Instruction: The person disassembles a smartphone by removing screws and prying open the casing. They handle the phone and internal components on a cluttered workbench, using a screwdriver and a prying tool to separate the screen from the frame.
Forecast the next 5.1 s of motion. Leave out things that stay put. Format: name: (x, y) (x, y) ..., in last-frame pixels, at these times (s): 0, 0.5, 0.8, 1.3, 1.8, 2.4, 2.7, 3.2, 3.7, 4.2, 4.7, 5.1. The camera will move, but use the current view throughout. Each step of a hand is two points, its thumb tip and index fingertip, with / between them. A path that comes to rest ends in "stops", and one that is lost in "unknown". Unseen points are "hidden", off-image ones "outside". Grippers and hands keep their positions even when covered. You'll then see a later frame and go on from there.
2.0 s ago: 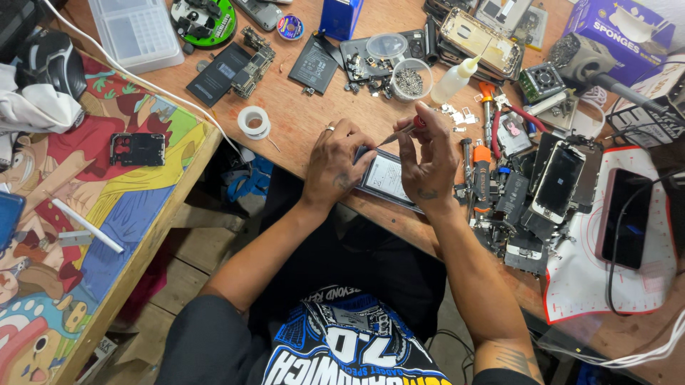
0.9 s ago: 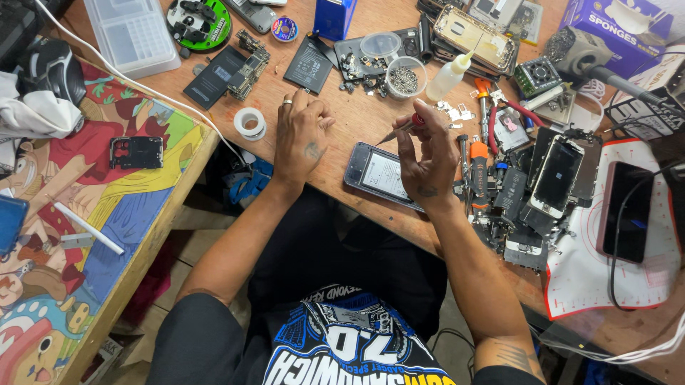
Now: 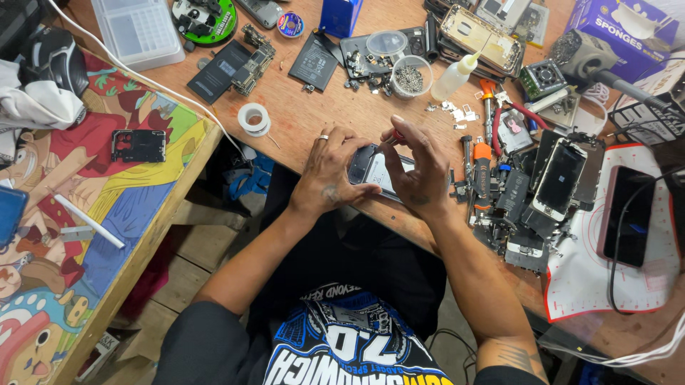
left hand: (388, 197)/(368, 143) (387, 200)/(368, 142) (387, 199)/(369, 142) (387, 199)/(368, 141) (387, 199)/(371, 141) (388, 195)/(372, 143) (370, 172)/(370, 151) (368, 169)/(369, 152) (371, 162)/(368, 153) (373, 154)/(366, 153) (345, 132)/(336, 134) (331, 127)/(325, 125)

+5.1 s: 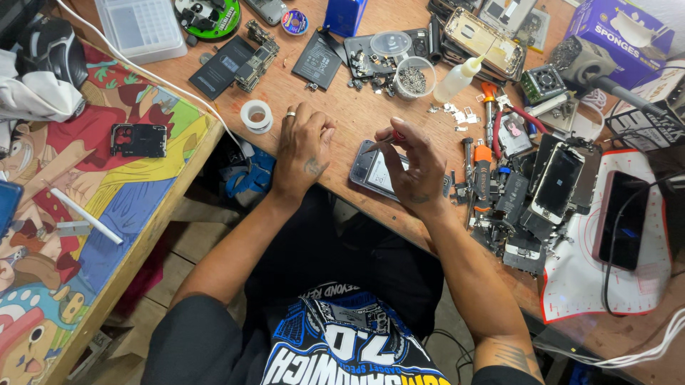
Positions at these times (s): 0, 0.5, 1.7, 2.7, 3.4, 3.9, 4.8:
left hand: (335, 127)/(330, 124) (365, 167)/(352, 149) (374, 172)/(357, 151) (366, 160)/(360, 149) (332, 127)/(330, 120) (332, 134)/(332, 118) (374, 182)/(360, 143)
right hand: (382, 147)/(394, 120) (377, 139)/(396, 110) (375, 146)/(383, 115) (390, 136)/(410, 106) (376, 151)/(389, 121) (375, 151)/(387, 123) (366, 149)/(386, 121)

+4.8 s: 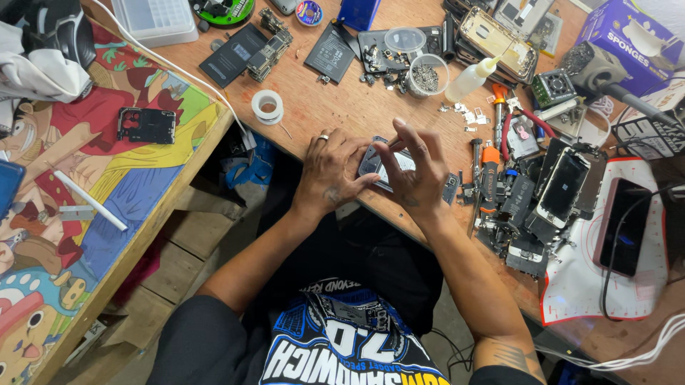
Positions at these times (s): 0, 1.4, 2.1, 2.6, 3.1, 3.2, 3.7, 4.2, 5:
left hand: (381, 181)/(368, 141) (386, 186)/(374, 150) (384, 184)/(371, 151) (366, 163)/(367, 155) (365, 160)/(364, 156) (366, 159)/(363, 154) (370, 158)/(364, 151) (340, 124)/(334, 124) (374, 181)/(375, 155)
right hand: (375, 147)/(399, 120) (380, 155)/(386, 127) (385, 152)/(394, 122) (381, 152)/(386, 126) (396, 149)/(410, 122) (396, 150)/(408, 122) (384, 156)/(394, 133) (384, 156)/(391, 134) (389, 156)/(397, 127)

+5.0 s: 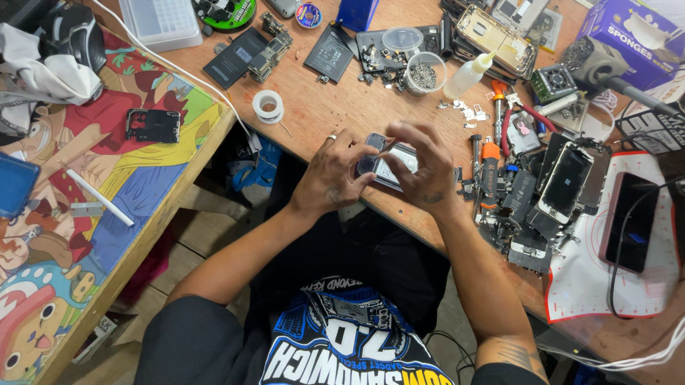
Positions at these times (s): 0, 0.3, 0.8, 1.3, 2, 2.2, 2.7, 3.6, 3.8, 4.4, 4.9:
red-handled precision screwdriver: (390, 144) (389, 146) (391, 145) (400, 141) (404, 140) (404, 140) (401, 141) (394, 144) (392, 144) (391, 144) (404, 138)
left hand: (374, 178)/(375, 152) (376, 181)/(373, 152) (376, 180)/(373, 152) (374, 166)/(373, 154) (374, 158)/(368, 160) (372, 158)/(370, 158) (371, 163)/(371, 155) (365, 165)/(368, 152) (364, 166)/(368, 152) (369, 166)/(369, 150) (375, 158)/(368, 159)
right hand: (389, 152)/(396, 123) (390, 154)/(398, 124) (393, 148)/(397, 123) (401, 144)/(411, 117) (403, 141)/(416, 114) (404, 141)/(415, 114) (403, 141)/(414, 115) (398, 143)/(406, 119) (396, 144)/(403, 118) (396, 143)/(399, 117) (410, 138)/(419, 112)

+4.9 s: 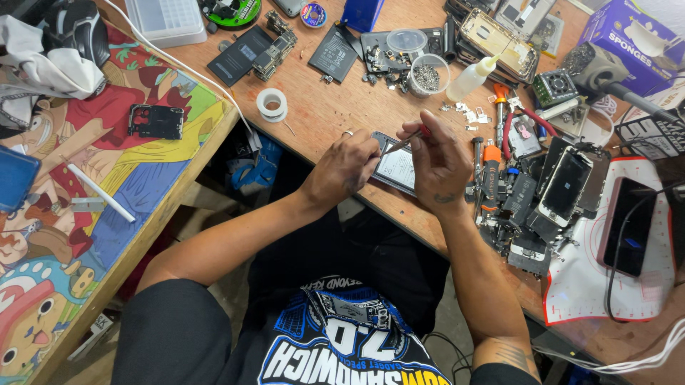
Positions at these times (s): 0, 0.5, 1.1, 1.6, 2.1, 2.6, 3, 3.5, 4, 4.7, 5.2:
red-handled precision screwdriver: (407, 140) (407, 139) (408, 139) (407, 141) (405, 142) (393, 149) (387, 153) (394, 154) (386, 150) stops
left hand: (377, 159)/(370, 160) (366, 158)/(368, 155) (359, 140)/(349, 137) (338, 126)/(342, 120) (370, 188)/(372, 138) (380, 179)/(372, 142) (379, 178)/(372, 142) (353, 145)/(353, 145) (361, 126)/(357, 124) (358, 122)/(351, 120) (370, 165)/(373, 157)
right hand: (413, 139)/(422, 114) (414, 139)/(422, 114) (415, 138)/(422, 115) (414, 139)/(420, 116) (408, 143)/(420, 117) (392, 152)/(400, 128) (382, 157)/(394, 135) (388, 156)/(394, 136) stops

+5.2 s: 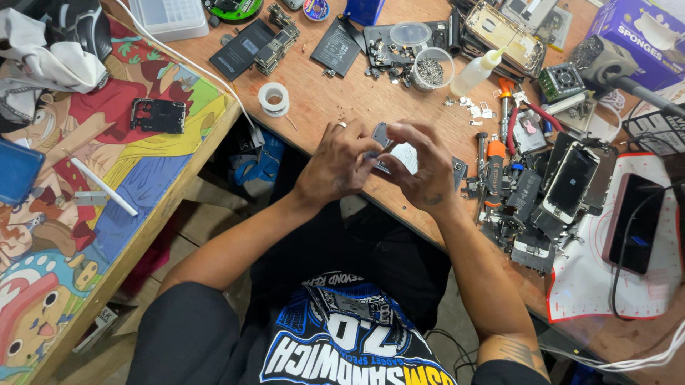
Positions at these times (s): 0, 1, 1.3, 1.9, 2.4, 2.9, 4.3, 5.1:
red-handled precision screwdriver: (390, 147) (414, 140) (414, 141) (405, 139) (397, 143) (384, 144) (387, 146) (403, 136)
left hand: (374, 161)/(377, 153) (375, 165)/(377, 157) (367, 160)/(372, 157) (350, 122)/(342, 123) (339, 120)/(338, 112) (365, 165)/(369, 150) (383, 175)/(375, 157) (372, 170)/(368, 157)
right hand: (391, 155)/(397, 127) (411, 146)/(427, 118) (409, 146)/(424, 118) (400, 147)/(414, 118) (386, 149)/(398, 124) (381, 149)/(385, 125) (380, 156)/(393, 126) (391, 148)/(415, 114)

